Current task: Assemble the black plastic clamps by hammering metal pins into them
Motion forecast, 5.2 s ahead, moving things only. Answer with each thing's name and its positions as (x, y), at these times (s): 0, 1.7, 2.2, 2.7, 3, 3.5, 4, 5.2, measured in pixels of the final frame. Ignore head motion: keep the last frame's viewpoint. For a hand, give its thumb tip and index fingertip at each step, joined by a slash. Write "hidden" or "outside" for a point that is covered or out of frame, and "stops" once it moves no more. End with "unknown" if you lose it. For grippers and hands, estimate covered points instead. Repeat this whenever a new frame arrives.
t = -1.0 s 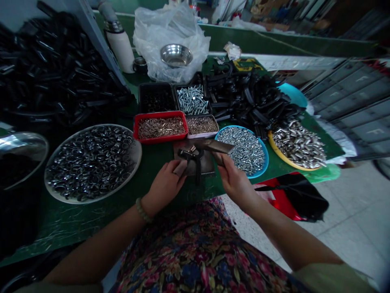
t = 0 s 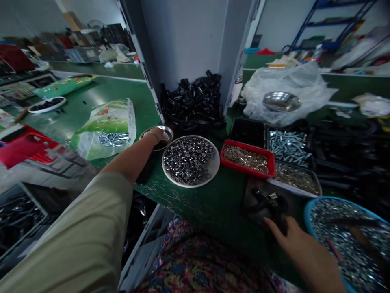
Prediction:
black plastic clamp: (268, 205) (232, 204) (130, 152) (128, 159) (129, 164) (124, 171) outside outside
stack of black plastic clamps: (144, 165) (144, 165) (144, 165) (144, 165) (143, 169) (143, 178) outside outside
left hand: (173, 137)/(170, 136) (226, 231)/(228, 211) (122, 158)/(126, 158) (122, 154)/(128, 161) (124, 149)/(127, 161) (121, 180)/(125, 175) unknown

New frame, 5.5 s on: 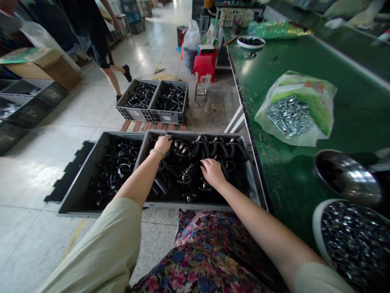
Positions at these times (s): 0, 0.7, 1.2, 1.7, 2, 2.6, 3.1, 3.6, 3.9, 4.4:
black plastic clamp: (200, 146) (200, 146) (201, 145) (198, 144) (200, 147) (200, 147) (182, 146) (201, 147) stops
left hand: (173, 137)/(170, 134) (168, 194)/(176, 192) (162, 193)/(172, 193) (159, 193)/(162, 192) (164, 181)/(163, 168) (176, 175)/(176, 164) (152, 171)/(148, 163) (170, 168)/(164, 157) (195, 167)/(192, 158) (206, 174)/(205, 165)
right hand: (203, 167)/(200, 163) (201, 175)/(198, 175) (204, 151)/(206, 147) (204, 149)/(203, 142) (186, 193)/(178, 188) (211, 154)/(216, 151) (183, 163)/(183, 157) (218, 157)/(217, 157) (231, 152)/(235, 152) (232, 150)/(236, 150)

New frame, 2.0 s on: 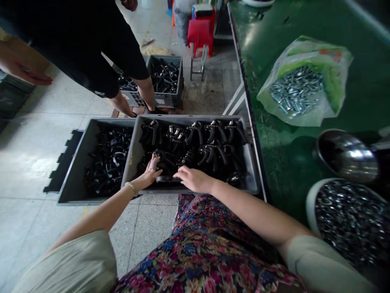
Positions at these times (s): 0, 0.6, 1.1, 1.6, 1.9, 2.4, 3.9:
black plastic clamp: (195, 132) (195, 132) (176, 132) (198, 132) (198, 132) (198, 132) hidden
left hand: (160, 169)/(158, 156) (172, 162)/(172, 151) (147, 159)/(142, 151) (165, 155)/(159, 144) (192, 153)/(187, 144) (203, 160)/(202, 150) (163, 150)/(160, 140)
right hand: (183, 180)/(175, 175) (208, 138)/(213, 135) (179, 150)/(179, 143) (216, 142)/(214, 141) (229, 135)/(234, 136) (230, 134)/(235, 133) (221, 190)/(235, 179)

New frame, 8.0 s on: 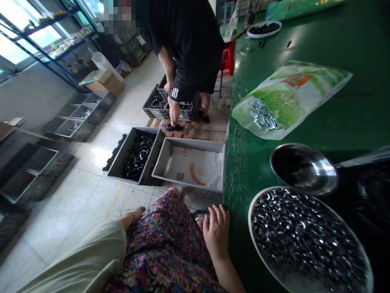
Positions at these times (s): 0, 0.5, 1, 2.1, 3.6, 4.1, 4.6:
empty grey plastic crate: (116, 153) (116, 153) (116, 153) (116, 153) hidden outside (142, 136)
right hand: (207, 217)/(209, 210) (208, 213)/(205, 206) (153, 168)/(154, 167) (133, 185)/(135, 182) (97, 197)/(95, 189) (38, 201)/(41, 198) (158, 161)/(162, 158)

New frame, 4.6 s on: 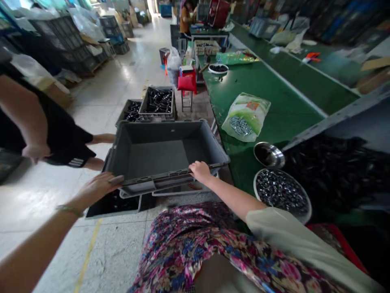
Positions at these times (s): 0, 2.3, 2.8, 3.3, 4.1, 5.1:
empty grey plastic crate: (165, 155) hidden hidden (239, 193) stops
right hand: (190, 173)/(190, 170) (271, 266)/(272, 254) unknown

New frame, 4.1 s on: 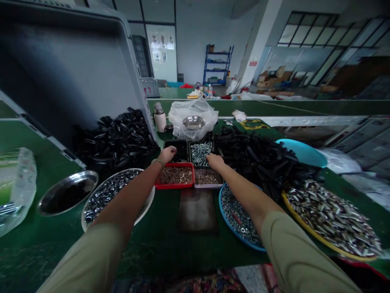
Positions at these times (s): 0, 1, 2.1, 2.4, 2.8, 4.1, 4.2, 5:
small black plastic piece: hidden (170, 169) (183, 240) (189, 244) (192, 247) (278, 241) (272, 235) (206, 234)
silver bolt: hidden (209, 147) (188, 234) (182, 239) (190, 234) (273, 226) (267, 222) (201, 225)
left hand: (176, 153)/(177, 152) (174, 165)/(171, 164) (179, 245)/(182, 234) (180, 241)/(181, 225) (142, 197)/(142, 199) (247, 217)/(252, 215) (247, 213)/(250, 214) (202, 225)/(201, 220)
right hand: (206, 163)/(207, 159) (209, 149)/(206, 148) (189, 226)/(190, 236) (192, 248)/(189, 244) (194, 246)/(194, 239) (280, 242)/(275, 233) (275, 238)/(270, 230) (210, 234)/(205, 227)

